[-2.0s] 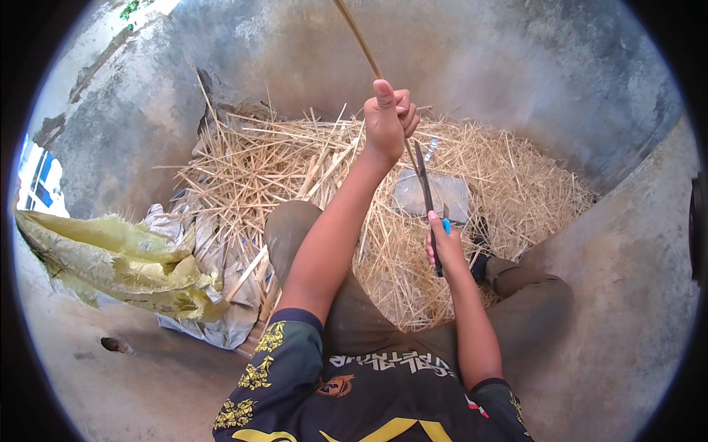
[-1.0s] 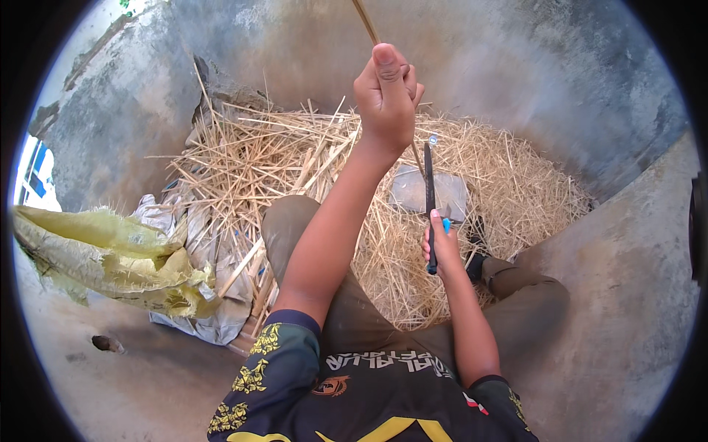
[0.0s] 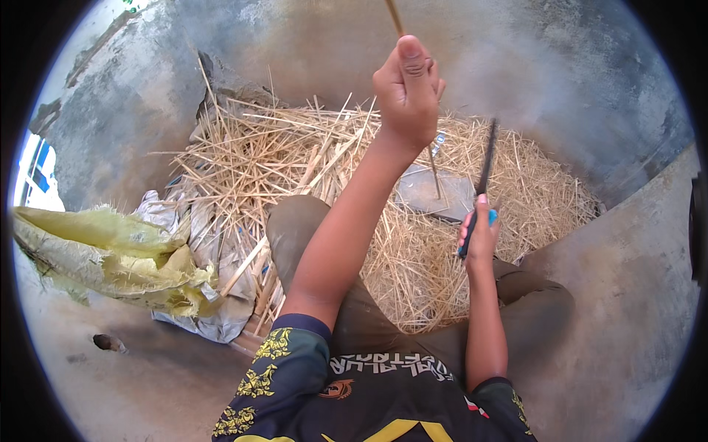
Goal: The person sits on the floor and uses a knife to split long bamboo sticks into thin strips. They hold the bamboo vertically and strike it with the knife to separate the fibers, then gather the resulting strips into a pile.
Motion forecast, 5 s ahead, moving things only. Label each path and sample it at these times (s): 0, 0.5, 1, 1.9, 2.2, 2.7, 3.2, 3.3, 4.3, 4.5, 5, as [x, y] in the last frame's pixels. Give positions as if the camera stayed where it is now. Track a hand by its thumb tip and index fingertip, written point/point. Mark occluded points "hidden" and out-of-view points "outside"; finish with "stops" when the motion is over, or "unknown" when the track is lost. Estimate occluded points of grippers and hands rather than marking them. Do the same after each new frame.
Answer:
long thin bamboo stick: [413, 83] [405, 98] [404, 96] [411, 100] [411, 94] [416, 105] [403, 97] [408, 97] [416, 97] [406, 93] [434, 107]
large black-handled knife: [482, 188] [444, 201] [441, 200] [461, 181] [449, 201] [450, 214] [444, 248] [444, 243] [444, 242] [448, 225] [455, 191]
blue utility knife: [492, 217] [457, 235] [455, 224] [462, 233] [466, 225] [454, 243] [465, 241] [449, 248] [445, 249] [454, 228] [467, 214]
left hand: [406, 40]/[424, 79] [381, 37]/[404, 74] [374, 39]/[400, 72] [386, 40]/[410, 74] [382, 34]/[409, 70] [390, 40]/[416, 72] [366, 35]/[396, 68] [374, 34]/[397, 77] [395, 52]/[411, 92] [385, 45]/[404, 85] [425, 67]/[436, 103]
right hand: [484, 199]/[469, 223] [443, 219]/[444, 244] [440, 219]/[443, 241] [452, 215]/[448, 229] [452, 216]/[453, 240] [451, 233]/[456, 235] [455, 239]/[457, 251] [438, 252]/[451, 258] [430, 247]/[438, 252] [442, 224]/[448, 237] [454, 206]/[455, 220]

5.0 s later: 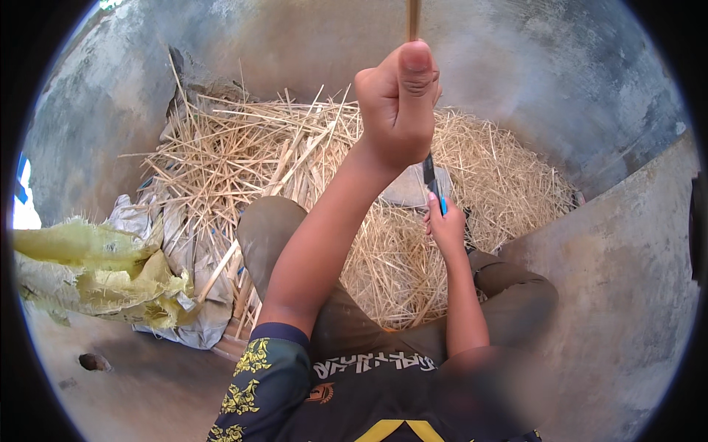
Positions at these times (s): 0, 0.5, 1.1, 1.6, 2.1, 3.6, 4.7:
long thin bamboo stick: [415, 99] [385, 90] [370, 88] [382, 96] [410, 113] [488, 177] [517, 164]
large black-handled knife: [433, 186] [426, 192] [427, 228] [440, 230] stops
blue utility knife: [444, 206] [422, 222] [439, 242] [436, 201] [508, 184] [534, 181] [547, 187]
left hand: [407, 56]/[416, 96] [375, 43]/[395, 83] [348, 34]/[372, 76] [308, 46]/[356, 87] [329, 73]/[365, 91] [448, 215]/[455, 211] [508, 190]/[513, 185]
right hand: [430, 198]/[431, 213] [421, 221]/[428, 217] [433, 241]/[431, 248] [426, 198]/[421, 209] [508, 165]/[500, 163] [518, 166]/[512, 162] [533, 173]/[530, 191]

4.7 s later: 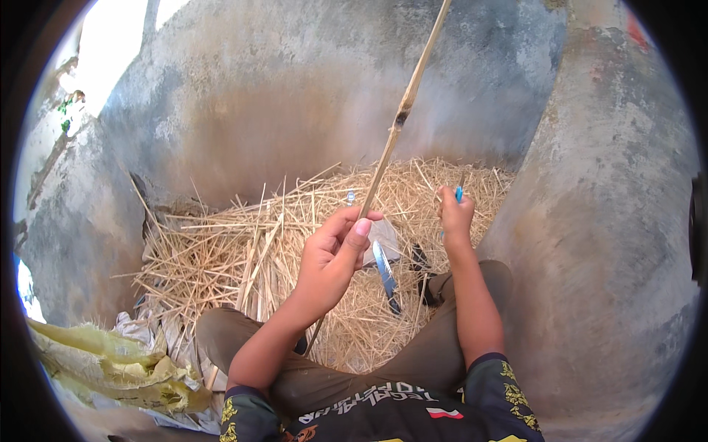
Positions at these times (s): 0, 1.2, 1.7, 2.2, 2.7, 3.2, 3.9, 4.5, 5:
long thin bamboo stick: [370, 199] [404, 246] [400, 256] [393, 252] [410, 259] [391, 254] [385, 254] [388, 260] [389, 265]
blue utility knife: [459, 193] [427, 221] [423, 224] [412, 228] [432, 214] [421, 223] [406, 240] [407, 244] [409, 226]
left hand: [365, 222]/[378, 215] [387, 294]/[391, 297] [384, 303]/[390, 308] [378, 303]/[382, 316] [386, 305]/[389, 322] [372, 287]/[384, 296] [369, 278]/[374, 295] [375, 287]/[378, 303] [376, 296]/[377, 313]
right hand: [442, 188]/[444, 205] [421, 212]/[425, 217] [413, 215]/[418, 221] [412, 209]/[419, 227] [430, 211]/[431, 213] [407, 216]/[413, 208] [392, 230]/[400, 236] [396, 229]/[403, 236] [403, 225]/[407, 226]

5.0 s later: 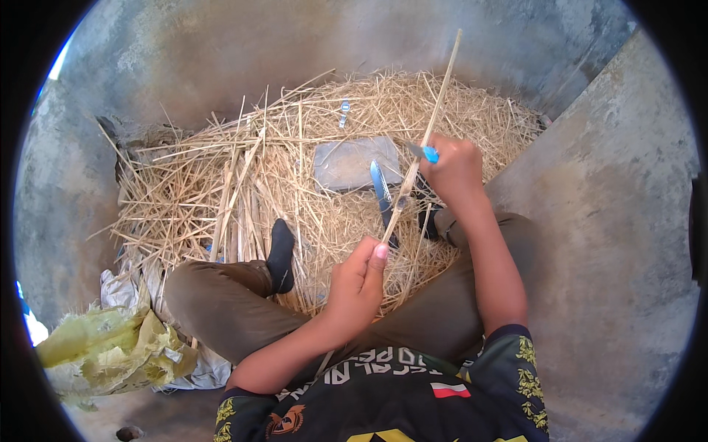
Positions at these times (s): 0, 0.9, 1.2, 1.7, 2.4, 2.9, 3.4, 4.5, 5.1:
long thin bamboo stick: [400, 204] [392, 204] [396, 201] [379, 199] [402, 203] [382, 204] [381, 201] [355, 189] hidden
blue utility knife: [429, 154] [414, 181] [427, 149] [394, 179] [441, 148] [399, 154] [402, 176] [471, 135] [552, 184]
left hand: [383, 247]/[382, 268] [380, 246]/[380, 262] [381, 247]/[381, 262] [367, 234]/[377, 243] [385, 245]/[389, 253] [380, 249]/[387, 258] [375, 235]/[382, 244] [329, 242]/[339, 235] [215, 280]/[204, 269]
right hand: [421, 151]/[426, 153] [408, 172]/[416, 174] [423, 150]/[428, 154] [398, 176]/[400, 176] [435, 152]/[439, 158] [411, 155]/[419, 163] [399, 176]/[406, 183] [459, 131]/[463, 148] [548, 146]/[544, 165]

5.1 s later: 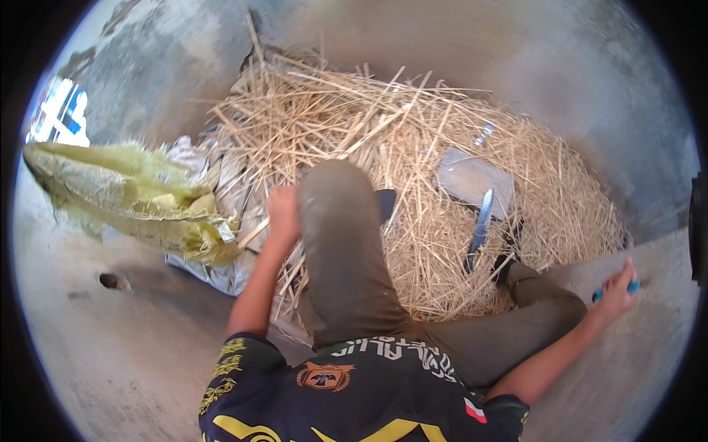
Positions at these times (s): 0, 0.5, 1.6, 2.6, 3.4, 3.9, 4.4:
blue utility knife: [617, 291] [603, 292] [598, 301] [598, 300] [596, 292] stops
pale flat bamboo slat: [337, 157] [337, 157] [316, 189] [326, 190] [320, 172] [334, 171] [334, 171]
left hand: [302, 204]/[298, 189] [265, 237]/[269, 234] [223, 270]/[228, 265] [255, 285]/[263, 284] [223, 259]/[238, 253] [326, 278]/[306, 269] [312, 276]/[304, 272]
right hand: [630, 259]/[620, 272] [625, 267]/[616, 289] [620, 276]/[610, 296] [618, 271]/[610, 292] [610, 265]/[602, 284] [606, 264]/[601, 283] [606, 260]/[600, 279]

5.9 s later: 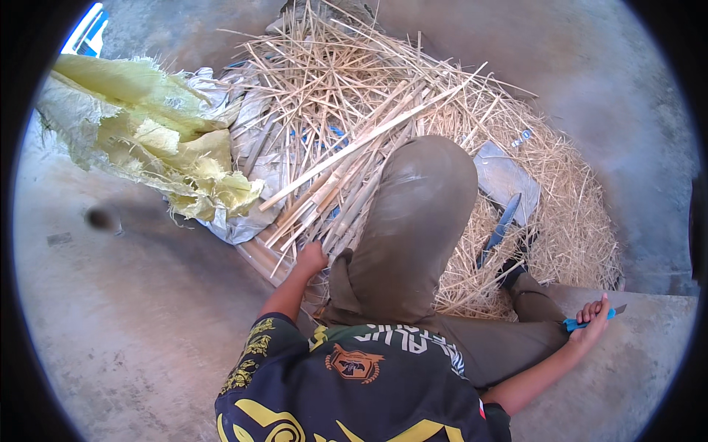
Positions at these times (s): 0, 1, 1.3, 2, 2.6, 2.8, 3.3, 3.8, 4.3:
pale flat bamboo slat: [368, 137] [344, 151] [341, 171] [341, 171] [368, 154] [361, 145] [369, 165] [344, 138] [352, 168]
bunch of split bamboo slats: [348, 182] [325, 140] [327, 153] stops
left hand: [323, 256]/[318, 250] [275, 222]/[274, 219] [320, 224]/[318, 225] [348, 255]/[340, 251] [308, 205]/[309, 219] [297, 190]/[300, 205] [312, 214]/[315, 223] [281, 179]/[285, 184] [341, 236]/[328, 221]

